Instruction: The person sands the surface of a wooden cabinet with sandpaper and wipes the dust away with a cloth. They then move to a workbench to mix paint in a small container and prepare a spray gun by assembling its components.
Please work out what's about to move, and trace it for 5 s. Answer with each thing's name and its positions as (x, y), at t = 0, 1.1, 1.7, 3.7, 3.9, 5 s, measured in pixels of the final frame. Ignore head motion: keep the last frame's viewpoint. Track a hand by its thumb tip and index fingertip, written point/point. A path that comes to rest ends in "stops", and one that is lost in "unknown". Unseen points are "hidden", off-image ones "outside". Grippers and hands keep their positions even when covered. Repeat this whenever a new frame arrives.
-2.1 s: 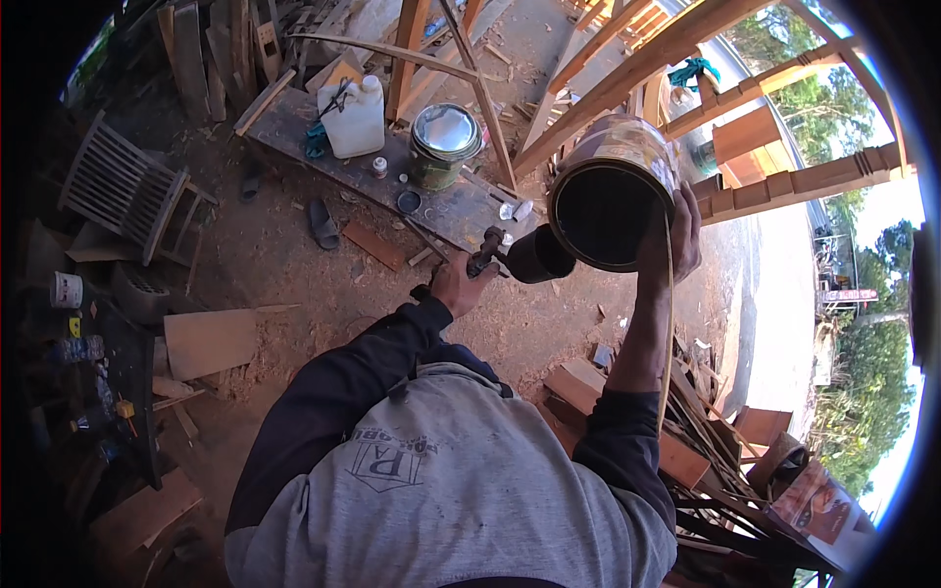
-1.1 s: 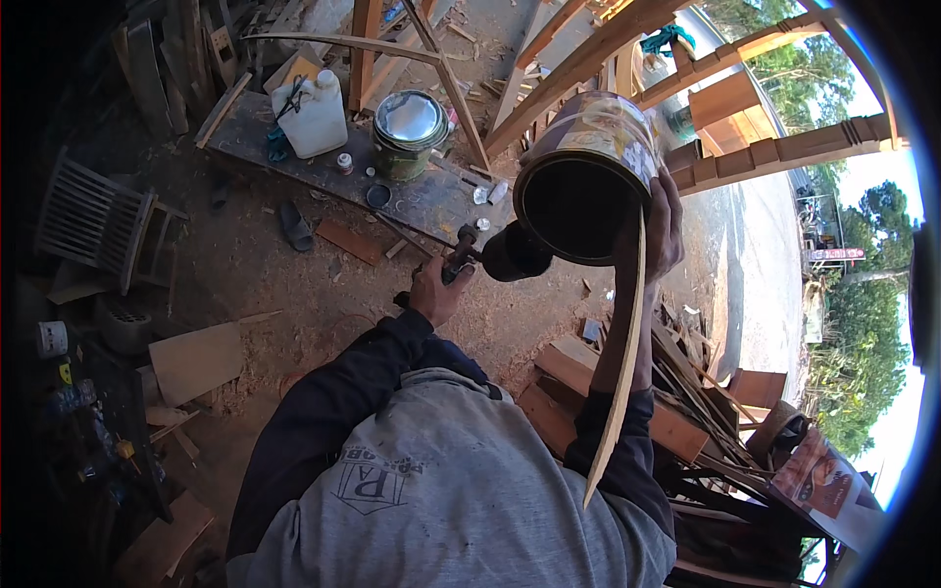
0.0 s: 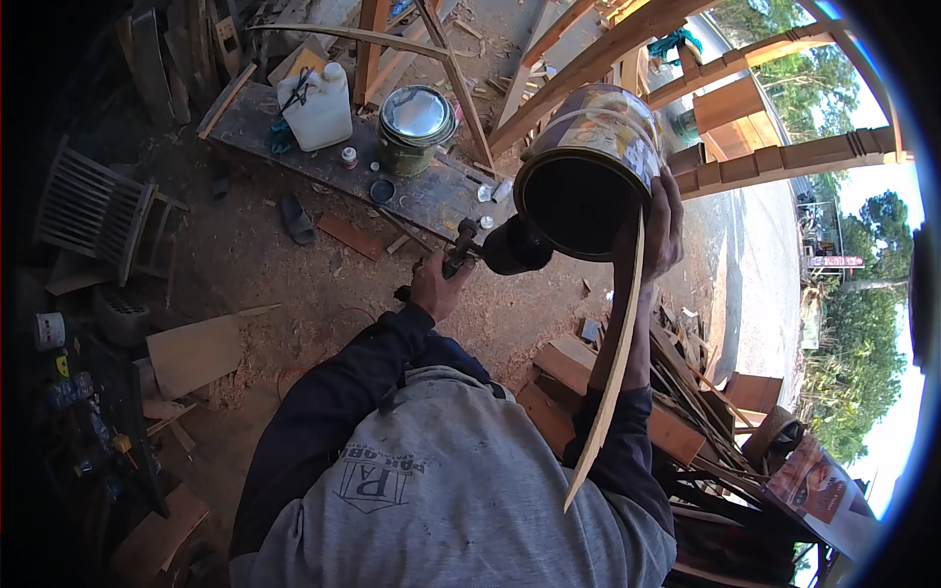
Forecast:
spray gun with paint cup: (496, 247) (496, 245) (491, 249) (379, 264) (365, 250) (269, 227)
open purple paint can: (588, 176) (589, 176) (582, 182) (470, 141) (451, 145) (386, 114)
long wooden stirring stick: (623, 350) (625, 352) (707, 289) (508, 123) (504, 129) (411, 90)
left hand: (472, 266)/(449, 268) (474, 265)/(451, 268) (466, 267)/(446, 268) (363, 274)/(352, 268) (351, 257)/(342, 255) (260, 236)/(259, 233)
right hand: (642, 192)/(655, 177) (636, 190)/(658, 176) (632, 178)/(648, 167) (482, 171)/(490, 164) (478, 170)/(486, 168) (352, 187)/(372, 163)

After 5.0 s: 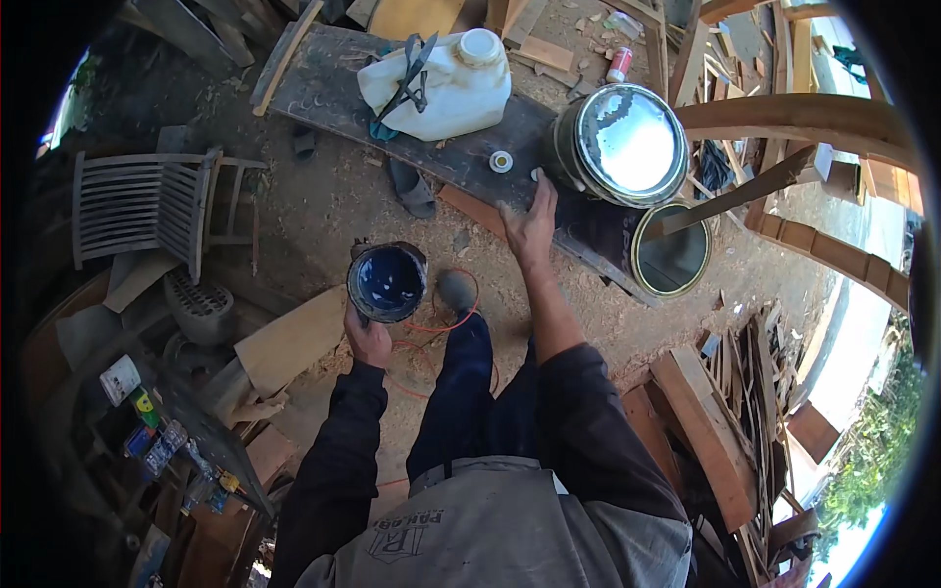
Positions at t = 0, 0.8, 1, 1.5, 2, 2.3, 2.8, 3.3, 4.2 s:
spray gun with paint cup: (384, 282) (411, 254) (420, 240) (432, 224) (441, 220) (447, 221) (458, 220) (463, 221) (423, 254)
small white bottle: (501, 162) (500, 218) (484, 222) (475, 220) (478, 222) (486, 225) (493, 227) (500, 229) (528, 177)
left hand: (373, 302)/(369, 287) (385, 274)/(380, 273) (395, 263)/(389, 267) (406, 252)/(398, 255) (409, 250)/(400, 255) (416, 250)/(405, 254) (423, 249)/(409, 252) (432, 251)/(419, 254) (400, 272)/(393, 270)
right hand: (507, 214)/(538, 182) (495, 228)/(503, 187) (505, 236)/(496, 189) (520, 233)/(482, 185) (531, 233)/(484, 188) (541, 235)/(491, 193) (545, 234)/(498, 196) (554, 236)/(505, 200) (516, 183)/(536, 165)

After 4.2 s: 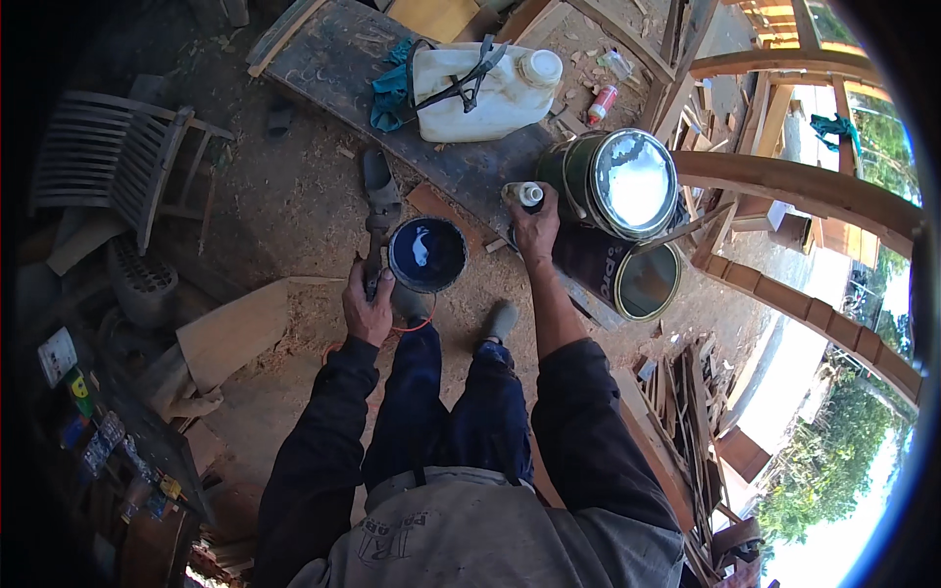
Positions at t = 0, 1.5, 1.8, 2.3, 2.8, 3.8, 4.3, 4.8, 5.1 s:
spray gun with paint cup: (415, 256) (394, 265) (421, 289) (498, 327) (575, 323) (631, 339) stops
long wooden stirring stick: (684, 229) (684, 229) (707, 256) (749, 359) (788, 442) (812, 560) (824, 551) (825, 550) (827, 544)
small white bottle: (526, 196) (508, 169) stops
left hand: (390, 272)/(379, 268) (379, 286)/(373, 281) (404, 317)/(398, 312) (478, 358)/(463, 349) (553, 362)/(526, 352) (601, 363)/(573, 346) stops
right hand: (512, 199)/(534, 185) (583, 279)/(615, 273) (646, 257)/(656, 255) (687, 311)/(684, 302) (764, 376)/(759, 361) (775, 470)/(780, 456) (770, 463)/(773, 448) (766, 463)/(768, 444) (773, 456)/(771, 441)

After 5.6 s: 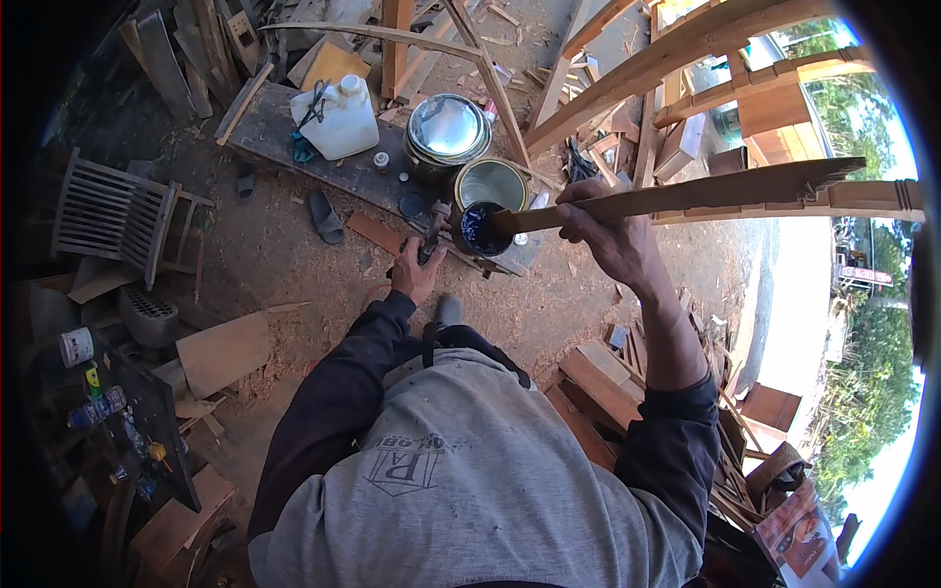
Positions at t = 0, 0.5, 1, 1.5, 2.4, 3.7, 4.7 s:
spray gun with paint cup: (469, 229) (468, 230) (468, 227) (468, 230) (458, 223) (482, 282) (481, 292)
long wooden stirring stick: (673, 197) (675, 220) (661, 259) (615, 302) (608, 318) (610, 386) (663, 364)
left hand: (444, 250)/(426, 249) (445, 250)/(427, 250) (445, 248)/(428, 245) (443, 250)/(428, 250) (440, 245)/(433, 250) (483, 290)/(481, 294) (486, 305)/(487, 303)
right hand: (564, 208)/(563, 203) (590, 213)/(586, 210) (673, 251)/(663, 243) (645, 312)/(632, 299) (632, 340)/(625, 322) (618, 381)/(616, 375) (667, 354)/(665, 354)

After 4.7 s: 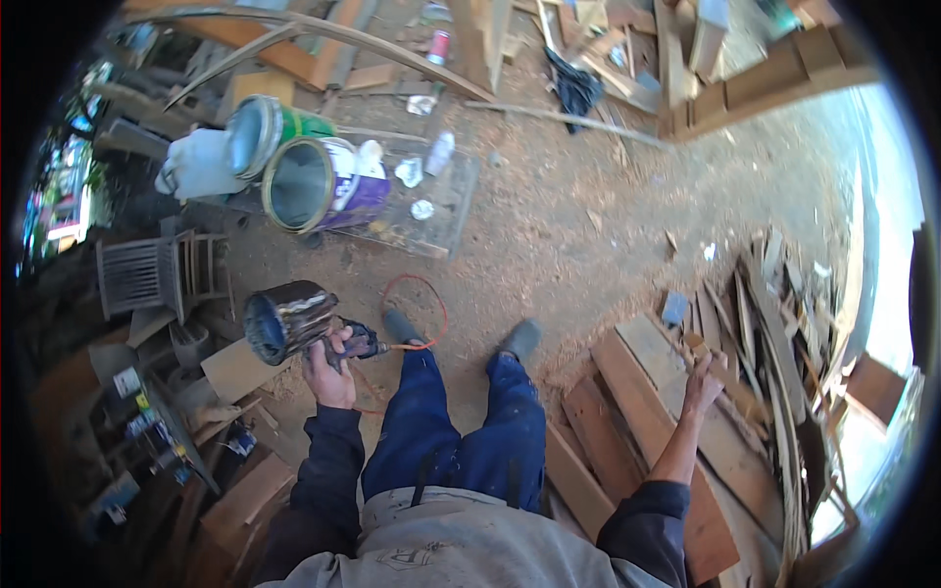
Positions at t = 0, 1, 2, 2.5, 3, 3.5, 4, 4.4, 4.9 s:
spray gun with paint cup: (304, 325) (259, 352) (270, 277) (275, 277) (269, 275) (264, 270) (260, 274) (262, 305) (249, 314)
long wooden stirring stick: (709, 370) (261, 155) (66, 356) (66, 345) (73, 354) (89, 355) (192, 191) (258, 192) (266, 185)
left hand: (311, 340)/(323, 334) (257, 371)/(261, 366) (264, 306)/(274, 311) (265, 305)/(274, 298) (262, 302)/(270, 295) (259, 297)/(268, 291) (254, 304)/(264, 307) (255, 327)/(262, 326) (249, 333)/(254, 329)
right hand: (715, 354)/(715, 353) (297, 158)/(305, 148) (105, 310)/(116, 290) (141, 317)/(145, 313) (130, 311)/(137, 305) (102, 311)/(119, 289) (241, 143)/(263, 126) (300, 203)/(300, 195) (312, 203)/(317, 195)

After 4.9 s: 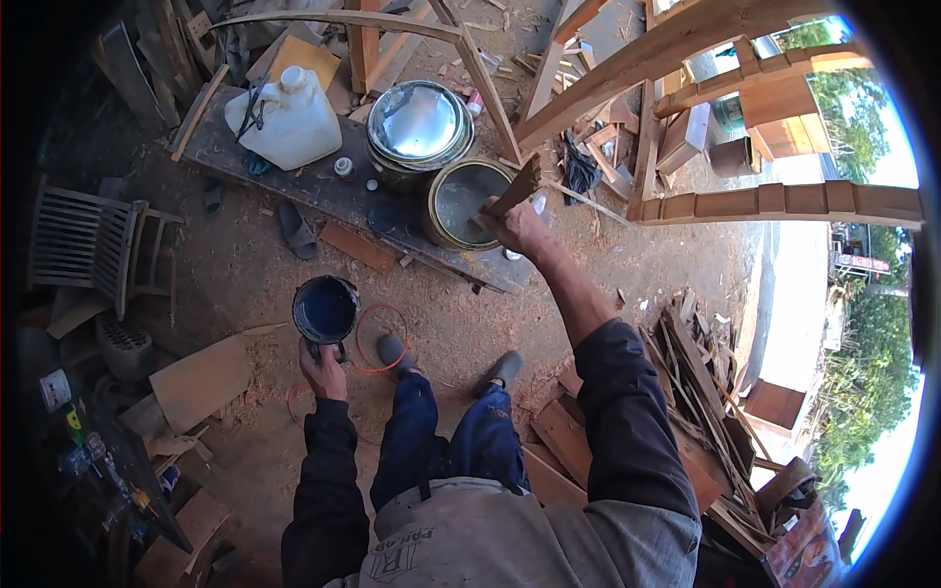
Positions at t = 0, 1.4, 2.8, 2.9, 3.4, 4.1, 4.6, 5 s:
spray gun with paint cup: (324, 313) (339, 317) (454, 356) (493, 366) (630, 403) (719, 375) (742, 336) (756, 320)
long wooden stirring stick: (512, 194) (555, 166) (555, 166) (555, 166) (555, 166) hidden hidden hidden
round metal spray cup lid: (382, 218) (382, 218) (622, 412) (650, 452) (706, 450) (765, 402) (787, 361) (800, 351)
left hand: (325, 337)/(324, 334) (328, 336)/(329, 329) (442, 377)/(434, 357) (492, 379)/(487, 359) (630, 411)/(623, 405) (713, 377)/(700, 372) (740, 341)/(728, 340) (755, 326)/(745, 323)
right hand: (480, 220)/(482, 213) (516, 237)/(518, 244) (608, 442)/(630, 409) (628, 480)/(668, 451) (682, 476)/(712, 457) (753, 412)/(780, 401) (780, 365)/(796, 368) (798, 350)/(809, 349)

